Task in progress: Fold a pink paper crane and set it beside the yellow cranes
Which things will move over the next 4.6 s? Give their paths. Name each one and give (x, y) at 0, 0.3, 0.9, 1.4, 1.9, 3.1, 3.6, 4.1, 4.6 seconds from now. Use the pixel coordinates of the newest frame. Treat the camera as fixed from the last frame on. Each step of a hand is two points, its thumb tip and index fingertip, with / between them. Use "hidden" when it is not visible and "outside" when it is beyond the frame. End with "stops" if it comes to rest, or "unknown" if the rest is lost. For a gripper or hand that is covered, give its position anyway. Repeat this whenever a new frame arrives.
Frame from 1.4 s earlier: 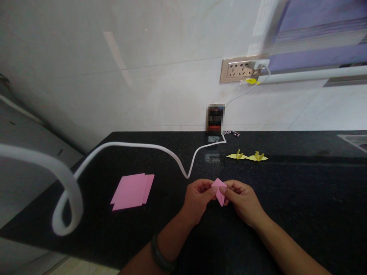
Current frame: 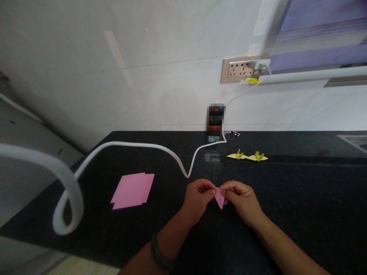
folded pink origami paper: (220, 197) (220, 194) (219, 190) (218, 193) (216, 195) (218, 197) (219, 195) (216, 193) (217, 190)

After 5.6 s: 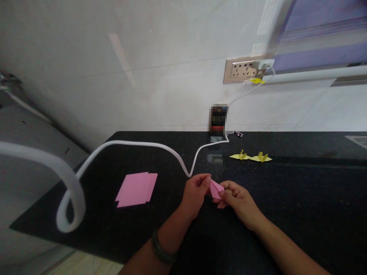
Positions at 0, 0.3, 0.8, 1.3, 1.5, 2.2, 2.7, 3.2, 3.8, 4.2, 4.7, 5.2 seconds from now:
folded pink origami paper: (216, 190) (214, 189) (218, 184) (217, 182) (218, 185) (219, 187) (220, 187) (220, 188) (222, 188) (219, 185) (221, 185) (217, 189)
left hand: (211, 178)/(213, 178) (211, 179)/(213, 188) (220, 188)/(221, 184) (213, 182)/(216, 180) (213, 182)/(218, 183) (214, 182)/(220, 184) (214, 182)/(220, 185) (215, 182)/(220, 186) (218, 186)/(222, 186) (214, 181)/(219, 184) (222, 191)/(222, 196) (217, 184)/(220, 183)
right hand: (220, 192)/(217, 191) (219, 192)/(216, 190) (224, 188)/(222, 191) (224, 187)/(223, 195) (228, 184)/(223, 184) (227, 186)/(225, 194) (228, 185)/(225, 189) (229, 185)/(225, 191) (228, 188)/(224, 181) (228, 186)/(224, 184) (229, 185)/(226, 185) (225, 197)/(215, 189)

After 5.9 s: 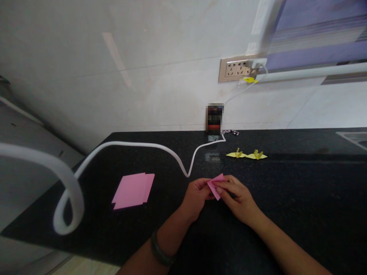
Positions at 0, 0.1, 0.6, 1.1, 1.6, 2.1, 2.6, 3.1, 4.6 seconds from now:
folded pink origami paper: (216, 186) (217, 184) (215, 184) (215, 185) (219, 187) (221, 190) (221, 188) (222, 189) (221, 197)
left hand: (215, 184)/(218, 182) (212, 182)/(219, 183) (207, 179)/(214, 176) (208, 178)/(215, 178) (211, 180)/(217, 183) (213, 182)/(218, 185) (214, 183)/(220, 187) (213, 182)/(220, 187) (217, 190)/(220, 195)
right hand: (221, 191)/(212, 183) (221, 190)/(213, 182) (219, 194)/(210, 189) (220, 190)/(215, 194) (223, 186)/(225, 179) (224, 184)/(222, 189) (224, 184)/(221, 186) (221, 186)/(221, 187) (225, 189)/(219, 190)

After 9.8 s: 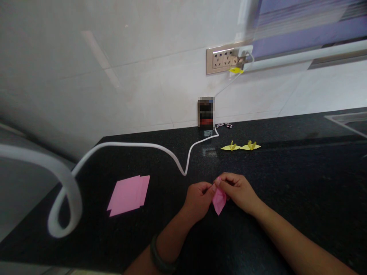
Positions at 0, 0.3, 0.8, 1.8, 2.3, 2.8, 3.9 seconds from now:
folded pink origami paper: (219, 198) (222, 199) (206, 179) (208, 184) (209, 182) (208, 186) (212, 191)
left hand: (215, 187)/(217, 196) (218, 188)/(220, 197) (206, 177)/(206, 177) (211, 183)/(203, 175) (213, 186)/(206, 177) (214, 184)/(214, 182) (219, 189)/(216, 193)
right hand: (217, 181)/(217, 188) (218, 181)/(218, 187) (218, 181)/(214, 179) (218, 182)/(218, 180) (219, 184)/(215, 183) (216, 182)/(213, 183) (214, 185)/(210, 186)

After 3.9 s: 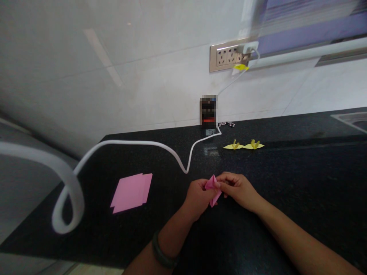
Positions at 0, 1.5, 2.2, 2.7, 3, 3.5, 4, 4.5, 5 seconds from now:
left hand: (221, 188)/(219, 191) (221, 190)/(219, 196) (221, 191)/(219, 196) (222, 192)/(220, 197) (220, 191)/(219, 194) (214, 184)/(215, 183) (213, 186)/(215, 182) (215, 189)/(218, 186) (214, 191)/(218, 190)
right hand: (217, 184)/(213, 185) (217, 185)/(217, 189) (218, 186)/(216, 185) (217, 185)/(218, 186) (218, 182)/(217, 185) (218, 185)/(217, 186) (219, 186)/(218, 190) (218, 183)/(215, 185) (219, 181)/(216, 181)

